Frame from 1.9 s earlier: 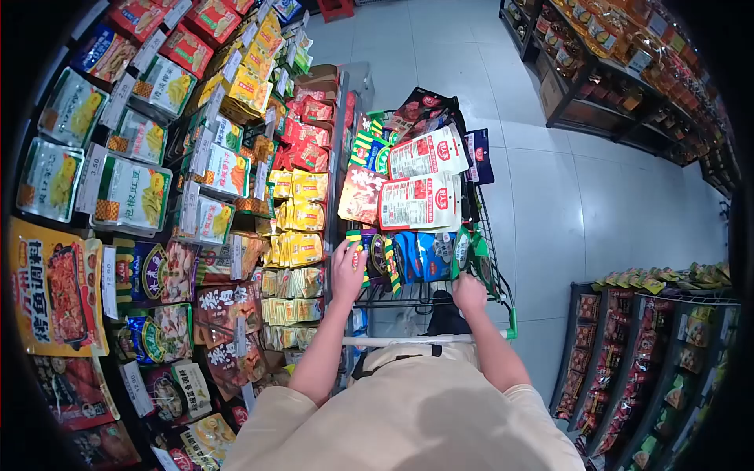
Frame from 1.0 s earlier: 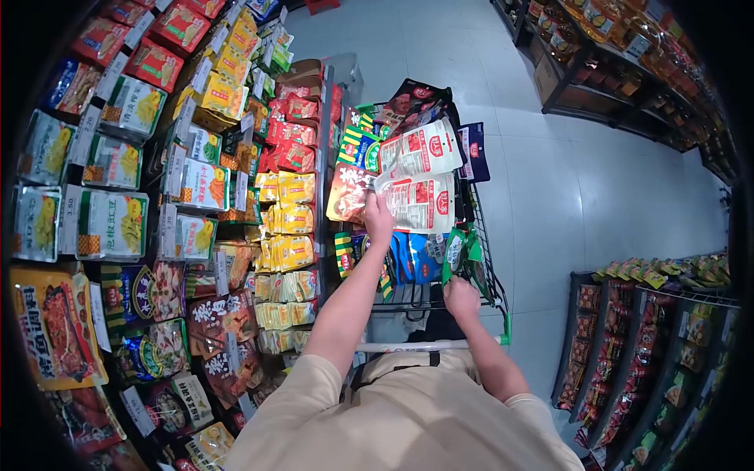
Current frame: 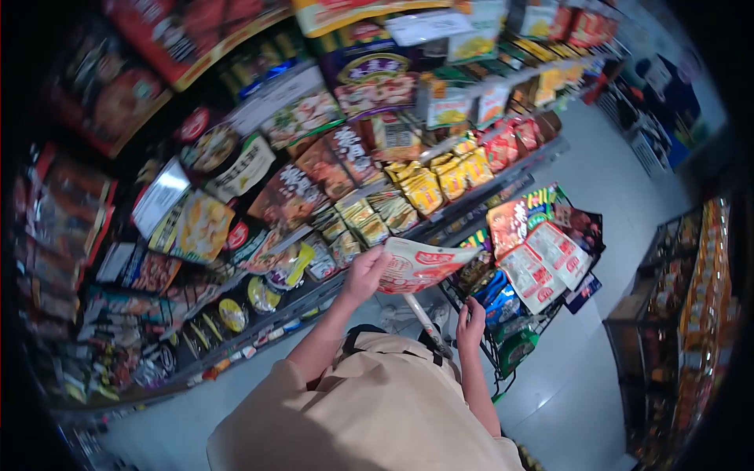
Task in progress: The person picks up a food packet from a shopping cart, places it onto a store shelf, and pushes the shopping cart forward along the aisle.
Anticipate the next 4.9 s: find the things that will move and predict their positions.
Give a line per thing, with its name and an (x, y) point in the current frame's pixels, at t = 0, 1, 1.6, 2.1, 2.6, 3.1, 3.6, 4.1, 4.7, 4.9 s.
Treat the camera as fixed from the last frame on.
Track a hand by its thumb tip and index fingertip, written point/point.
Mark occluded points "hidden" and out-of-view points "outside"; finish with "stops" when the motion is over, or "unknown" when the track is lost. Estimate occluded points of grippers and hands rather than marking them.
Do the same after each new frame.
shopping cart with green-ended handle: (515, 283) (466, 298) (439, 344) (383, 366) (339, 385) (327, 398) (303, 405) (267, 408) (239, 413) (231, 412)
white and red seasoning packet: (421, 265) (247, 353) (229, 394) (199, 381) (184, 388) (171, 417) (164, 407) (154, 381) (141, 378) (141, 377)
left hand: (384, 250)/(390, 256) (255, 352)/(259, 355) (231, 388)/(239, 393) (206, 375)/(213, 379) (192, 382)/(198, 384) (174, 409)/(181, 411) (167, 399)/(172, 401) (160, 377)/(165, 380) (148, 370)/(151, 376) (147, 370)/(152, 373)
right hand: (466, 307)/(470, 299) (411, 327)/(420, 332) (371, 360)/(379, 366) (333, 385)/(342, 387) (300, 400)/(309, 402) (281, 408)/(290, 410) (265, 413)/(274, 413) (244, 407)/(256, 408) (218, 397)/(226, 394) (212, 396)/(218, 391)

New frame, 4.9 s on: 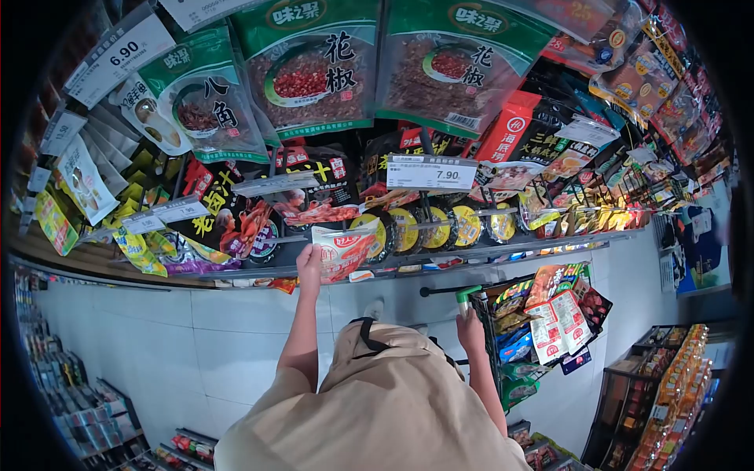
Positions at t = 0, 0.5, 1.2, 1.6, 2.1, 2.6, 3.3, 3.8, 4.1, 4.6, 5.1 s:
shopping cart with green-ended handle: (535, 330) (529, 329) (522, 327) (522, 327) (521, 326) (523, 327) (520, 332) stops
white and red seasoning packet: (344, 253) (343, 240) (343, 232) (343, 229) (343, 223) (344, 215) (363, 201) (368, 209) (370, 207) (374, 201) (395, 218)
white and red seasoning packet: (547, 332) (547, 332) (547, 332) (547, 332) (547, 332) (547, 332) (547, 332) (547, 332) (547, 332) (547, 332) (509, 327)
left hand: (316, 244)/(324, 253) (318, 237)/(326, 240) (317, 238)/(323, 245) (315, 235)/(322, 241) (313, 223)/(316, 222) (309, 208)/(306, 201) (317, 194)/(313, 189) (323, 198)/(318, 194) (334, 196)/(328, 192) (339, 185)/(338, 184) (367, 235)/(350, 228)
right hand: (458, 316)/(467, 310) (447, 316)/(455, 313) (435, 318)/(443, 307) (432, 318)/(440, 306) (431, 317)/(439, 308) (434, 313)/(442, 296) (447, 331)/(449, 320) (463, 350)/(458, 353) (464, 354)/(458, 356) (511, 349)/(508, 345) (528, 354)/(524, 354)

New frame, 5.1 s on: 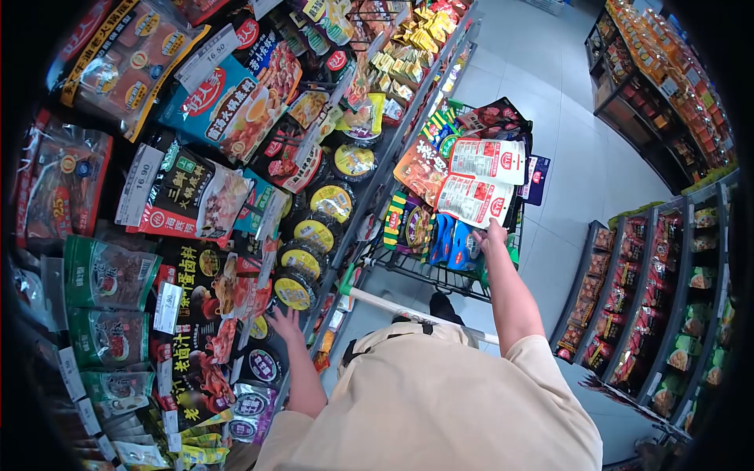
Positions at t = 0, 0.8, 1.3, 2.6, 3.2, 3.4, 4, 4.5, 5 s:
white and red seasoning packet: (474, 200) (474, 194) (367, 255) (272, 335) (265, 334) (265, 333) (260, 322) (262, 313) (257, 302)
left hand: (271, 308)/(266, 313) (339, 257)/(317, 236) (355, 272)/(352, 244) (260, 341)/(278, 343) (258, 340)/(272, 341) (256, 342)/(271, 342) (248, 333)/(260, 333) (248, 326)/(248, 323) (243, 319)/(244, 316)
right hand: (488, 216)/(488, 218) (452, 186)/(456, 200) (351, 267)/(364, 271) (267, 313)/(274, 312) (256, 312)/(259, 311) (259, 311)/(266, 311) (270, 304)/(270, 298) (327, 284)/(322, 276) (355, 296)/(356, 286)

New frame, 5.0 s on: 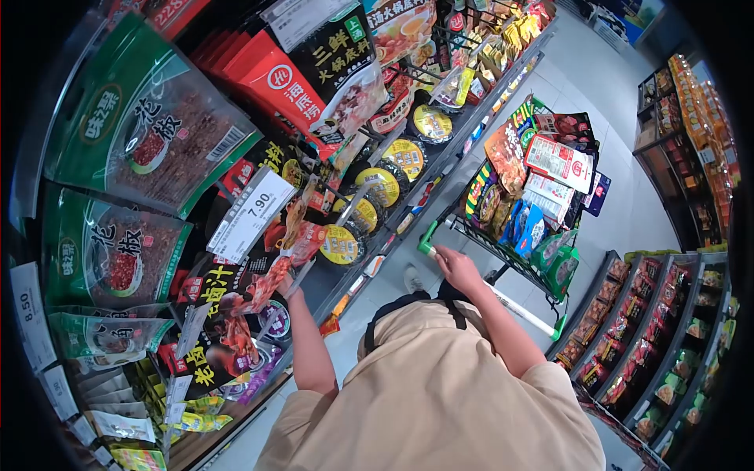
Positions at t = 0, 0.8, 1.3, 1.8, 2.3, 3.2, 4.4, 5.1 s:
shopping cart with green-ended handle: (527, 210) (527, 207) (528, 207) (527, 208) (525, 207) (508, 229) (507, 228) (513, 232)
white and red seasoning packet: (560, 162) (560, 162) (560, 162) (560, 162) (560, 162) (560, 162) (547, 178) (421, 257)
left hand: (276, 263)/(275, 259) (272, 260)/(274, 256) (331, 251)/(314, 265) (454, 229)/(450, 210) (438, 231)/(437, 215) (409, 267)/(410, 250) (414, 264)/(407, 248) (391, 288)/(399, 270)
right hand: (438, 257)/(438, 247) (447, 265)/(443, 252) (487, 285)/(485, 279) (518, 297)/(517, 296) (519, 307)/(518, 305) (568, 229)/(564, 225) (551, 174)/(549, 186) (408, 295)/(411, 301)

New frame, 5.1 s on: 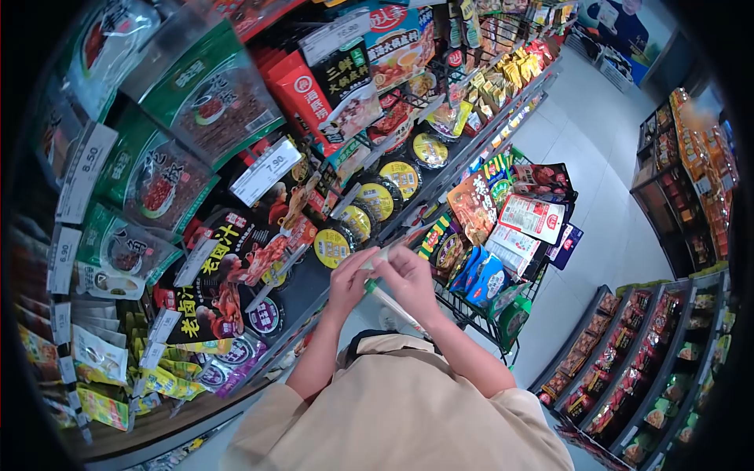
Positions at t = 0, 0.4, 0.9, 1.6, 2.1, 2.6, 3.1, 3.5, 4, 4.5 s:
white and red seasoning packet: (395, 246) (310, 290) (299, 289) (298, 274) (299, 271) (303, 266) (299, 251) (302, 242) stops
left hand: (366, 267)/(374, 251) (296, 299)/(303, 295) (292, 294)/(301, 293) (289, 282)/(299, 279) (288, 278)/(301, 278) (292, 277)/(302, 274) (279, 264)/(287, 265) (278, 254)/(280, 251) (300, 270)/(288, 274) (339, 284)/(327, 279)
right hand: (376, 261)/(379, 268) (325, 293)/(325, 282) (322, 297)/(318, 275) (317, 287)/(300, 263) (316, 281)/(299, 260) (318, 280)/(301, 257) (383, 264)/(382, 246) (482, 261)/(485, 253) (542, 250)/(542, 249) (552, 236)/(546, 239)

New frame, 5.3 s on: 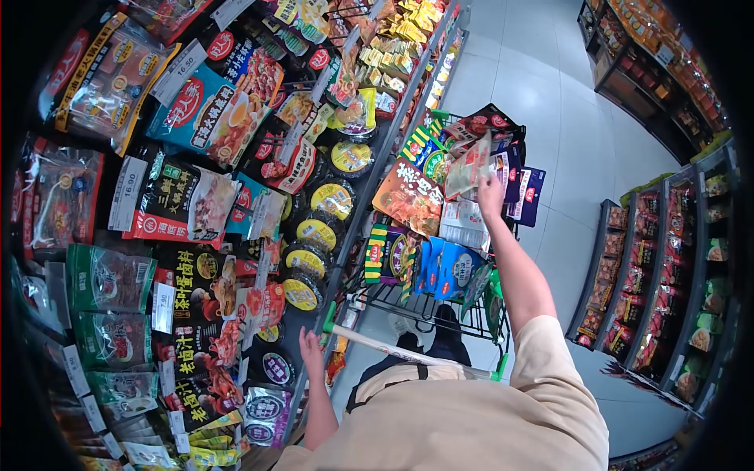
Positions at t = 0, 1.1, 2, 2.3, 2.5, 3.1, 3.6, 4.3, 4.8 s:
white and red seasoning packet: (469, 166) (363, 294) (290, 340) (285, 332) (282, 329) (280, 329) stops
left hand: (312, 334)/(303, 328) (330, 328)/(337, 316) (273, 351)/(287, 345) (264, 347)/(279, 342) (262, 346)/(276, 341) (262, 347)/(278, 342) (260, 345)/(273, 340) stops
right hand: (483, 176)/(484, 179) (319, 345)/(322, 332) (292, 354)/(282, 335) (282, 350)/(265, 333) (280, 349)/(262, 332) (274, 348)/(257, 332) (274, 341)/(259, 329) stops

